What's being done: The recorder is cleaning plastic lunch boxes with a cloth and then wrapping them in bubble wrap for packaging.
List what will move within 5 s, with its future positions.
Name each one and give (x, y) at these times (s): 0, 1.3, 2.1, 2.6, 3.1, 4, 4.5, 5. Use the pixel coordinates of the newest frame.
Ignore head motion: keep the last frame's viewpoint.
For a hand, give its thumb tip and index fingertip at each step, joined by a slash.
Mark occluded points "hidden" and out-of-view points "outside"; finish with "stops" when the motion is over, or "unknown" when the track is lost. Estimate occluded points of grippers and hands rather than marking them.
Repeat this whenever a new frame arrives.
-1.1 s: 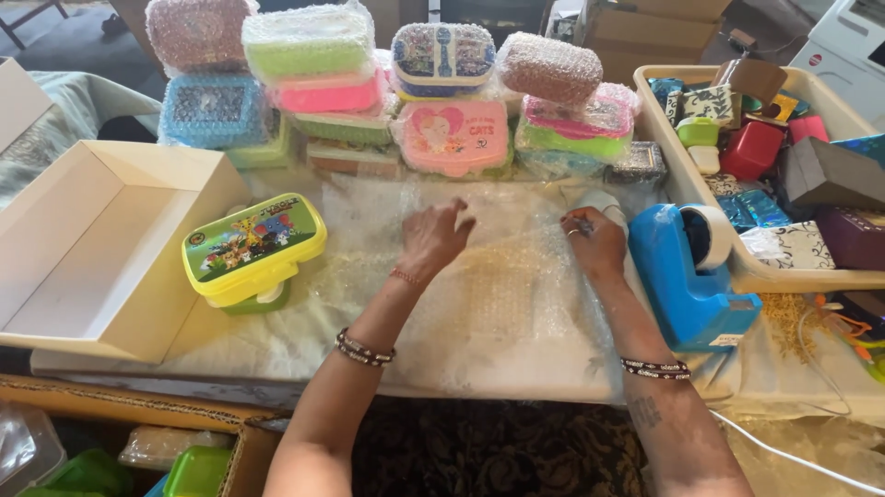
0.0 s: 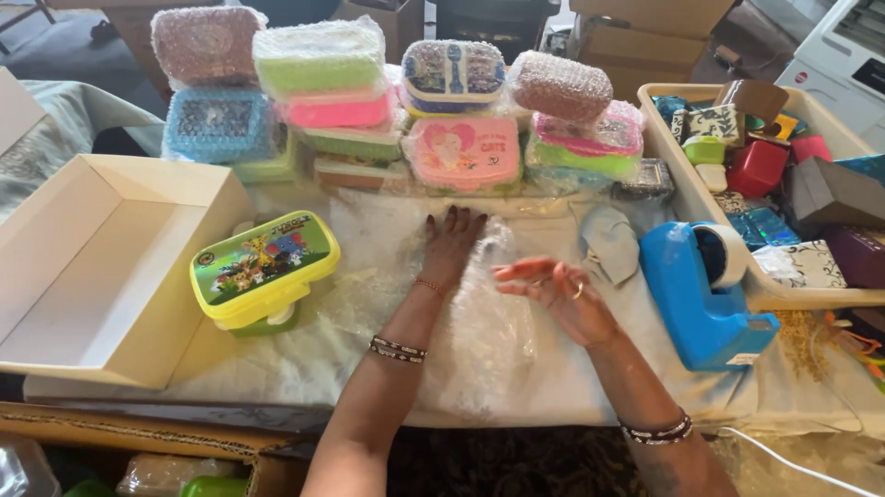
clear bubble wrap sheet: (477, 315) (477, 314) (490, 286) (484, 296) (534, 299) (483, 301) (530, 295) (520, 300)
left hand: (474, 240)/(481, 213) (478, 246)/(477, 214) (487, 247)/(482, 211) (482, 241)/(482, 214) (516, 258)/(508, 215) (506, 281)/(511, 231) (523, 280)/(514, 222) (572, 354)/(584, 299)
right hand: (557, 265)/(519, 264) (483, 253)/(496, 251) (550, 204)/(549, 174) (556, 297)/(535, 280) (653, 291)/(647, 277) (522, 299)/(512, 268) (656, 270)/(647, 270) (640, 284)/(630, 272)

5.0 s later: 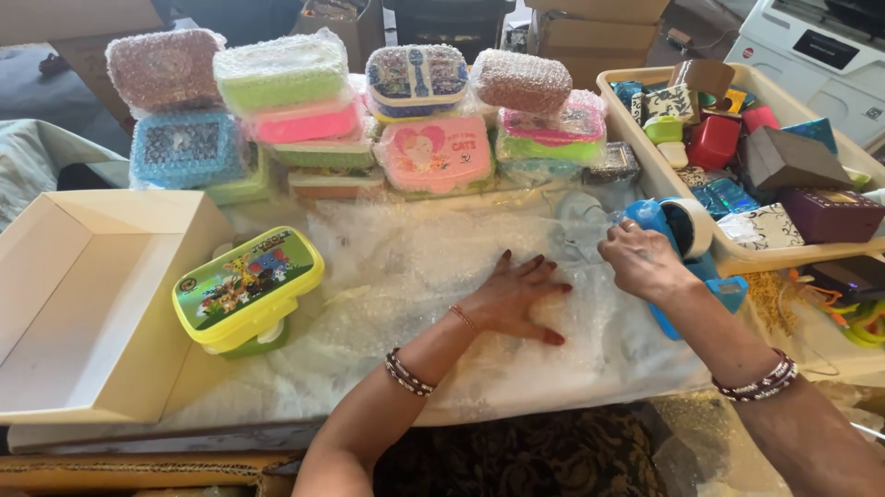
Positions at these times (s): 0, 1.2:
left hand: (558, 339)/(566, 286) (480, 223)/(477, 220)
right hand: (617, 266)/(606, 256) (505, 226)/(501, 215)

